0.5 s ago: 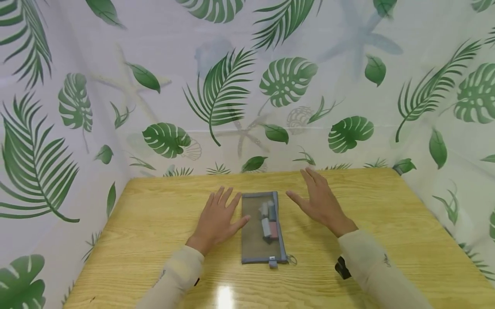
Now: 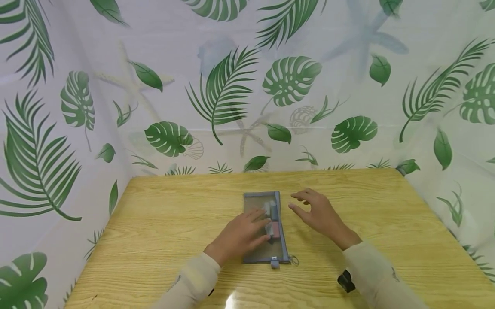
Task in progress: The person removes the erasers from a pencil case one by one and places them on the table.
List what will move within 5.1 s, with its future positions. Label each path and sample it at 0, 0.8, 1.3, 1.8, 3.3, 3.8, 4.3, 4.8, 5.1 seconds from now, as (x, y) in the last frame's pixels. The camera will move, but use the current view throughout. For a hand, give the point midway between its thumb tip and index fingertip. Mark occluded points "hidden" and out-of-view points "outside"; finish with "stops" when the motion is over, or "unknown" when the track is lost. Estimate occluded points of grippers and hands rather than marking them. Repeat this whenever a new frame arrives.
left hand: (275, 222) (287, 233) stops
right hand: (294, 198) (294, 238) (296, 253) (297, 251) (297, 241) (296, 240) (296, 239) (295, 236) (295, 233)

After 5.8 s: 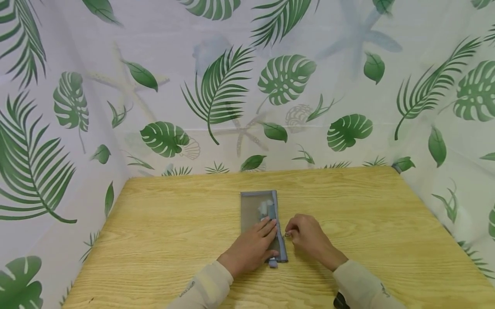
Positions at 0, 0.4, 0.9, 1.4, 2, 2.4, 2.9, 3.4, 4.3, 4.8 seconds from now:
right hand: (292, 226) (292, 222) (292, 220) (291, 217) stops

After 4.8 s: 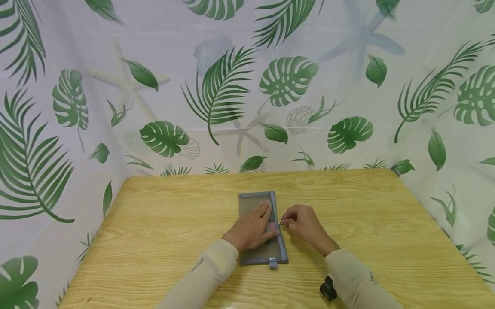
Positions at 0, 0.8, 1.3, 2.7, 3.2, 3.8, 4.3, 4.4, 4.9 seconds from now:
right hand: (290, 216) (288, 214) (287, 211) (286, 202) stops

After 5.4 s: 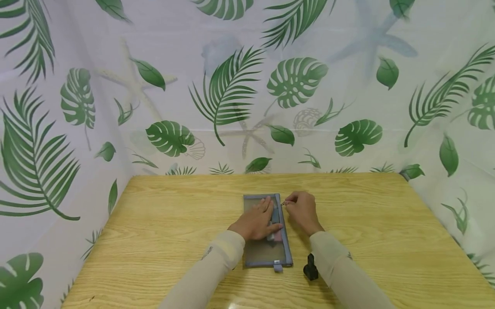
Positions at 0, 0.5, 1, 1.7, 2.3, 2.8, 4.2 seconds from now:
right hand: (290, 198) (290, 195) (289, 192) (290, 190) (289, 189) (289, 190) (302, 184)

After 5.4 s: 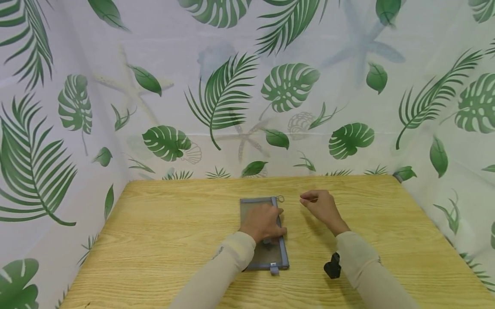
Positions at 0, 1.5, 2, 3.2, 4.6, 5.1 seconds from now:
left hand: (289, 214) (282, 213) (279, 213) (271, 213) (261, 219) (257, 219)
right hand: (304, 195) (295, 205) (282, 215) (287, 223) stops

